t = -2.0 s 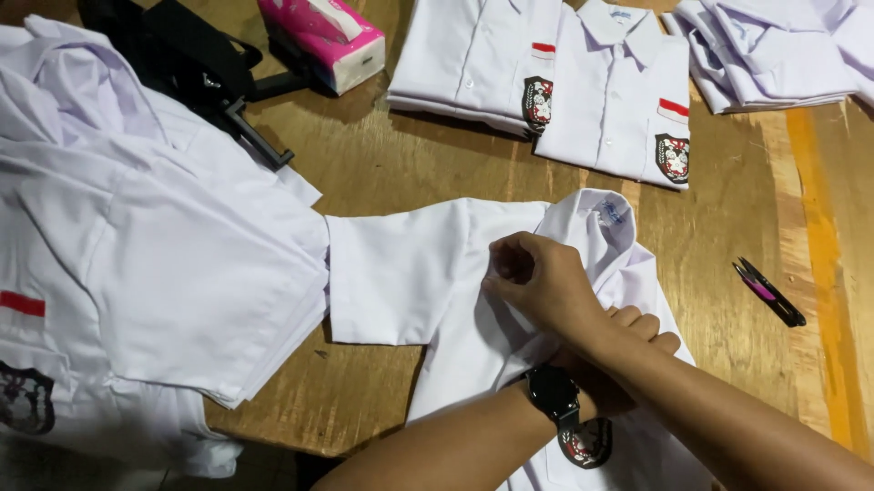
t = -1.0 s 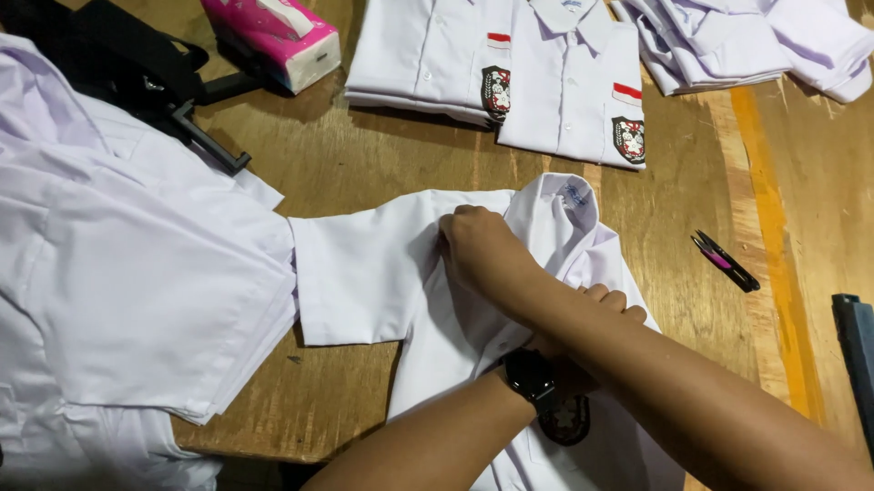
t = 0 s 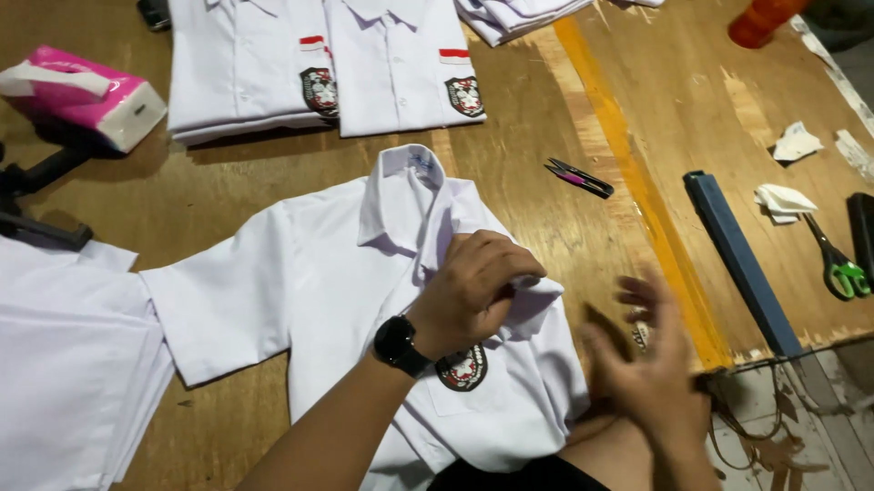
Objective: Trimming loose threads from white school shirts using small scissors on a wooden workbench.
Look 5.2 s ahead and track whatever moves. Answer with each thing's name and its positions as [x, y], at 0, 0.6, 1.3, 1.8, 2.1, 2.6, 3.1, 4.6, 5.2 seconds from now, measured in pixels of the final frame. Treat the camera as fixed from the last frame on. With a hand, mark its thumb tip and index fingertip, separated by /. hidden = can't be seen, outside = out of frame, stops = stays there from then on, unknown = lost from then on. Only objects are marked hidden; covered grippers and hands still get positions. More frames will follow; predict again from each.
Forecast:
white short-sleeved school shirt: [403, 300] [419, 302] [425, 304] [421, 303] [420, 304] stops
left hand: [501, 293]/[537, 275] [530, 290]/[505, 205] [514, 272]/[515, 268] [525, 268]/[526, 263] [516, 272]/[523, 264] [535, 295]/[534, 278] [482, 253]/[494, 257] [488, 257]/[494, 257] [460, 230]/[467, 281]
right hand: [588, 330]/[644, 264] [577, 271]/[603, 230] [552, 278]/[581, 233] [524, 290]/[525, 252] [533, 301]/[520, 274] [521, 293]/[538, 288] [559, 269]/[539, 275] [559, 289]/[552, 280] [541, 278]/[535, 286]

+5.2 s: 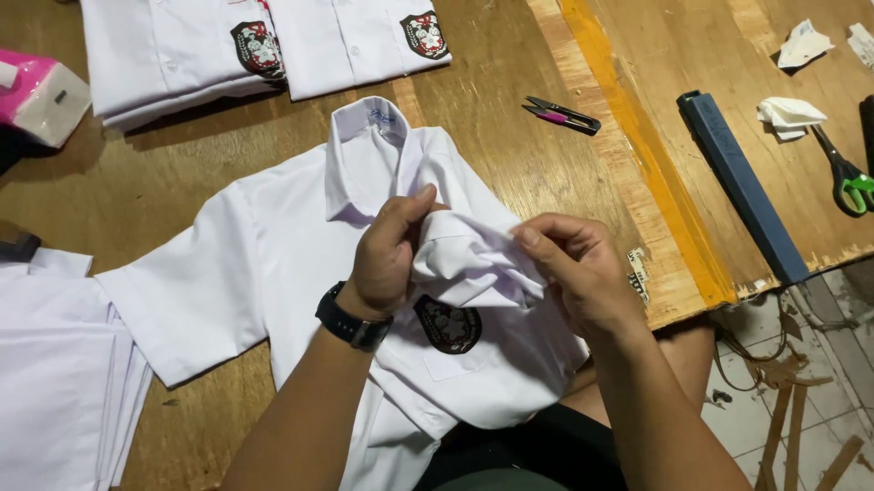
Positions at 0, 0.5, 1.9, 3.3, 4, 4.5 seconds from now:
left hand: [424, 187]/[438, 243] [464, 241]/[476, 243] [506, 263]/[495, 216] [487, 235]/[487, 231] [503, 241]/[501, 238] [493, 234]/[493, 239]
right hand: [519, 229]/[513, 239] [551, 194]/[540, 229] [646, 187]/[618, 206] [509, 263]/[533, 208] [511, 225]/[507, 235] [553, 146]/[564, 115]

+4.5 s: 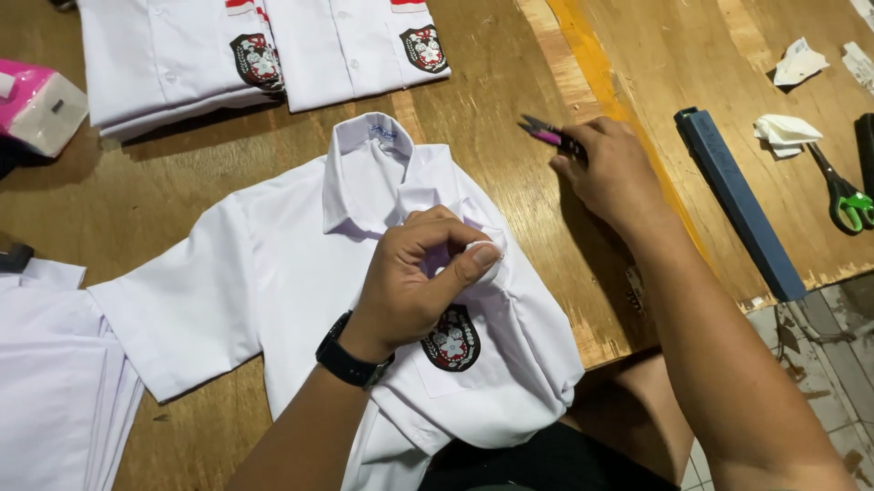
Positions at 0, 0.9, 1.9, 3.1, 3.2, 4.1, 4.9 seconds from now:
white short-sleeved school shirt: [389, 293] [381, 286] [375, 272] [369, 266] stops
black and pink thread snips: [553, 138] [539, 176] [525, 186] [484, 202] stops
left hand: [491, 253]/[491, 258] [434, 200]/[444, 199] [457, 216]/[463, 214] [452, 214]/[466, 221] [454, 215]/[467, 223] [456, 216]/[469, 220] [452, 222]/[446, 229]
right hand: [553, 161]/[563, 130] [467, 211]/[455, 173] [474, 199]/[477, 203] [489, 231]/[478, 202] stops

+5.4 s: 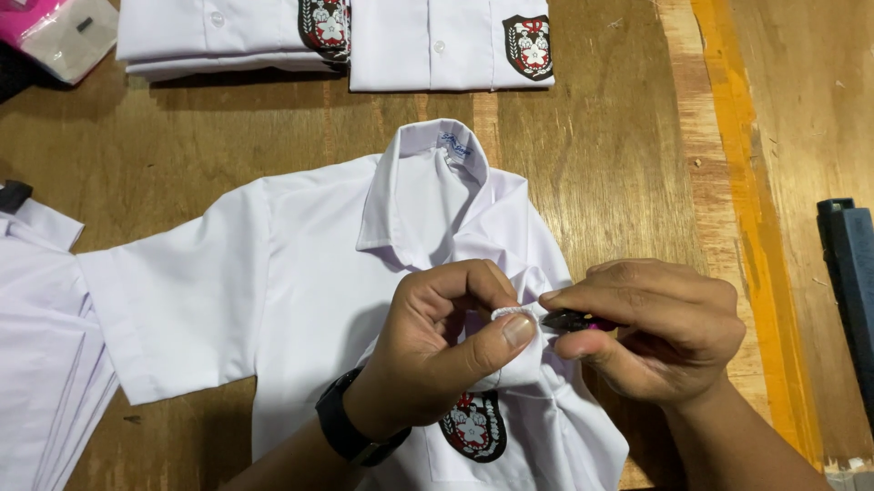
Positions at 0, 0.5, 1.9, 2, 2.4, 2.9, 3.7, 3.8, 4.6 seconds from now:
black and pink thread snips: [578, 321] [575, 320] [589, 307] [588, 311] [581, 316] [574, 317] [573, 316] [574, 316] [614, 287]
left hand: [524, 326]/[505, 328] [525, 323]/[504, 330] [528, 328]/[528, 319] [524, 325]/[531, 312] [524, 327]/[523, 324] [527, 331]/[523, 322] [526, 329]/[522, 323] [526, 331]/[524, 321] [550, 324]/[536, 309]
right hand: [562, 348]/[556, 298] [556, 346]/[552, 297] [574, 333]/[575, 279] [569, 340]/[566, 288] [564, 337]/[557, 298] [555, 340]/[548, 298] [552, 336]/[547, 301] [551, 336]/[549, 301] [550, 306]/[545, 297]

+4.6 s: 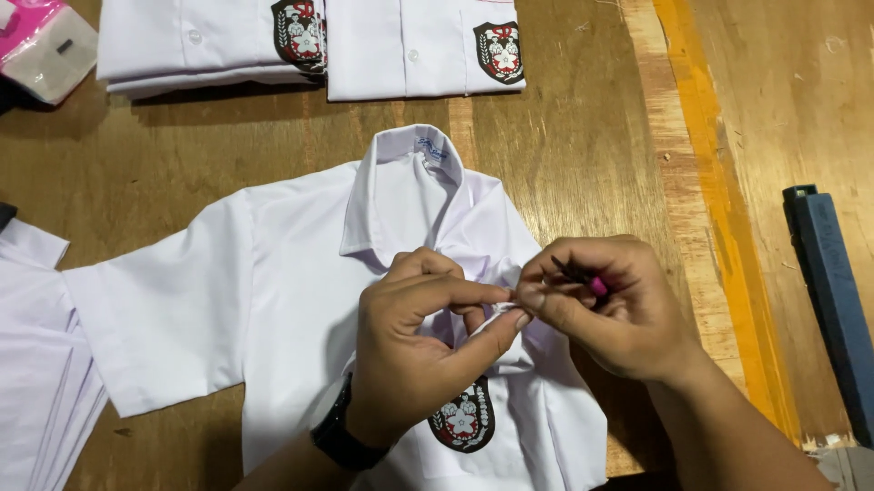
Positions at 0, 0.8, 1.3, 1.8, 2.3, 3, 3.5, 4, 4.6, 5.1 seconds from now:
white short-sleeved school shirt: [396, 348] [398, 350] [403, 349] [414, 355] [403, 354] [398, 362] [393, 367] [395, 361] [401, 355] [403, 343]
black and pink thread snips: [584, 278] [604, 297] [695, 182] [593, 283] [618, 277] [640, 263] [662, 279] [591, 278] [709, 210] [581, 224]
left hand: [524, 316]/[508, 301] [496, 307]/[496, 304] [487, 298]/[495, 298] [499, 307]/[501, 287] [468, 293]/[481, 300] [475, 334]/[525, 309] [479, 280]/[491, 263] [472, 360]/[455, 336] [447, 251]/[435, 233] [377, 196]/[358, 192]
right hand: [525, 299]/[521, 291] [529, 300]/[525, 300] [611, 172]/[647, 129] [543, 268]/[534, 256] [518, 323]/[529, 257] [598, 293]/[597, 291] [616, 306]/[620, 308] [539, 313]/[533, 290] [629, 187]/[637, 184] [567, 257]/[559, 183]

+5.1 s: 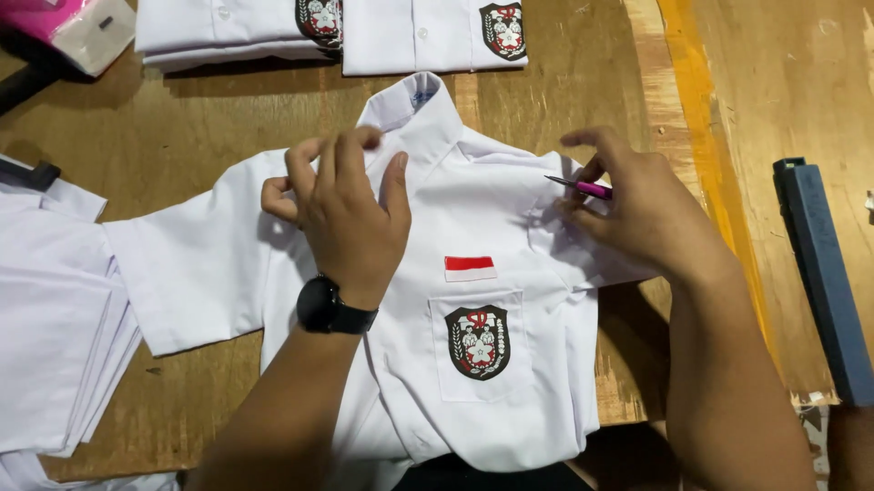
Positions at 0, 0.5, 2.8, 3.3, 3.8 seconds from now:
white short-sleeved school shirt: [417, 286] [418, 290] [430, 304] [425, 305] [422, 308]
black and pink thread snips: [583, 187] [568, 208] [565, 197] [551, 197] [624, 128]
left hand: [395, 152]/[378, 148] [533, 270]/[528, 195] unknown
right hand: [569, 218]/[562, 149] [567, 237]/[554, 215] [552, 227]/[557, 229] [550, 231]/[547, 219] [594, 136]/[607, 132]

